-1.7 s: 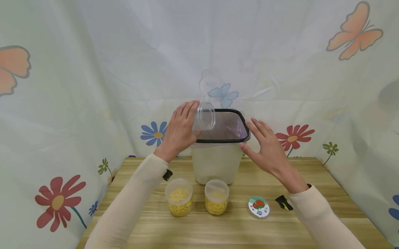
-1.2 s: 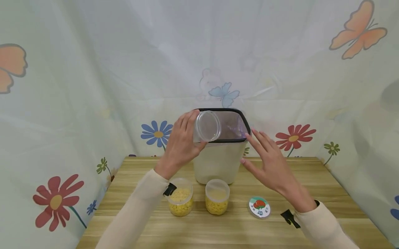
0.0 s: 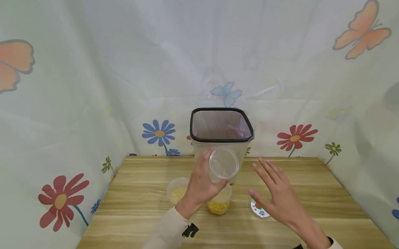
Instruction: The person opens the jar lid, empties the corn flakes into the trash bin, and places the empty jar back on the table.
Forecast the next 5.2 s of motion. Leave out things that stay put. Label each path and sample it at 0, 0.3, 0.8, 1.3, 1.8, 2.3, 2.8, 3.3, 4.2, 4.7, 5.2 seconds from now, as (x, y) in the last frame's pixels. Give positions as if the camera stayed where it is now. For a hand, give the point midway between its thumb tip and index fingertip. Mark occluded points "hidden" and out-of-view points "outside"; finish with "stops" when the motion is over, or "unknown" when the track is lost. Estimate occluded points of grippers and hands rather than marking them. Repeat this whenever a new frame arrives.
empty clear plastic jar: (221, 167) (227, 174) (236, 181) (249, 191) (258, 199) (258, 200) (258, 201) (256, 198) stops
round lid with colorful printed label: (259, 209) (259, 209) (259, 209) (259, 209) (259, 209) (259, 209) (265, 206) (270, 207) (274, 205) (279, 205) (285, 206)
left hand: (223, 164) (229, 172) (237, 179) (250, 188) (257, 196) (256, 198) (256, 199) (255, 197) (254, 195) stops
right hand: (253, 176) (255, 182) (262, 189) (270, 190) (275, 192) (278, 196) stops

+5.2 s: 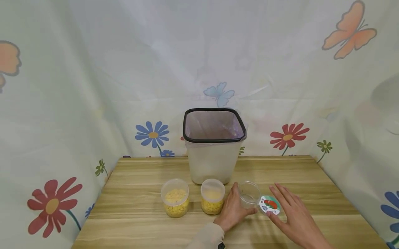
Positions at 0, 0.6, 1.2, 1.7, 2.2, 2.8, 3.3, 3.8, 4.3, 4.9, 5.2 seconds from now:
small clear jar of corn flakes: (213, 198) (213, 198) (213, 198) (213, 198) (213, 198) (214, 196) (213, 196) (213, 195) (213, 192) (213, 186) (210, 184)
translucent round jar lid: (213, 189) (213, 189) (213, 189) (213, 189) (213, 189) (213, 189) (213, 189) (213, 189) (214, 187) (216, 181) (215, 180)
left hand: (248, 193) (253, 186) (245, 182) (237, 183) (227, 183) (216, 185) (212, 189) (215, 191) (216, 188) (217, 183) (214, 180)
right hand: (268, 197) (268, 191) (265, 187) (254, 183) (243, 181) (232, 182) (229, 183) unknown

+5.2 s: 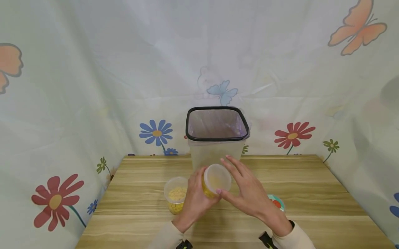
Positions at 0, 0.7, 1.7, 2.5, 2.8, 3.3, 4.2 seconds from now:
right hand: (222, 174) (212, 170) (213, 175) (213, 180) (213, 184) (211, 180) (214, 175)

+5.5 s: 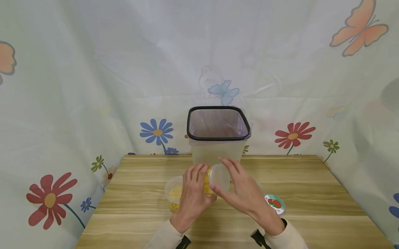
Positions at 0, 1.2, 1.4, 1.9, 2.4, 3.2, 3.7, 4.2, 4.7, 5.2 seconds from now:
right hand: (218, 170) (216, 183) (217, 184) (220, 169) (217, 173) (216, 179) (218, 168) (215, 176) (215, 181) (218, 169)

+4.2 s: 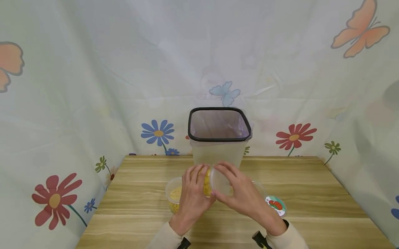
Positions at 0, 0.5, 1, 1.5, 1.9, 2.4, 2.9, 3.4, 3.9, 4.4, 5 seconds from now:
small clear jar of corn flakes: (208, 182) (207, 183) (209, 182) (208, 182) (206, 181) (202, 179) (197, 178) (191, 177) stops
translucent round jar lid: (221, 181) (219, 182) (222, 180) (222, 180) (222, 181) (224, 181) (224, 184) (222, 190) (217, 195) (218, 199) (221, 200)
left hand: (216, 178) (215, 180) (216, 179) (215, 178) (216, 180) (209, 175) (201, 176) (196, 174) stops
right hand: (215, 177) (215, 183) (218, 171) (215, 178) (216, 179) (218, 178) (220, 181) (217, 187) (213, 193) (215, 196) (219, 200)

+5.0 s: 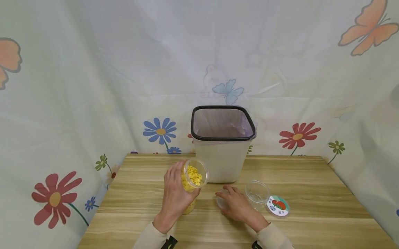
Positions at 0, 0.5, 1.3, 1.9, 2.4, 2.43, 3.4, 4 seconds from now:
small clear jar of corn flakes: (193, 176) (193, 176) (191, 174) (192, 169) (192, 162) (192, 161) (192, 141) (191, 128)
right hand: (221, 199) (221, 199) (218, 192) (219, 181) (225, 167) (226, 166) (239, 132) (245, 117)

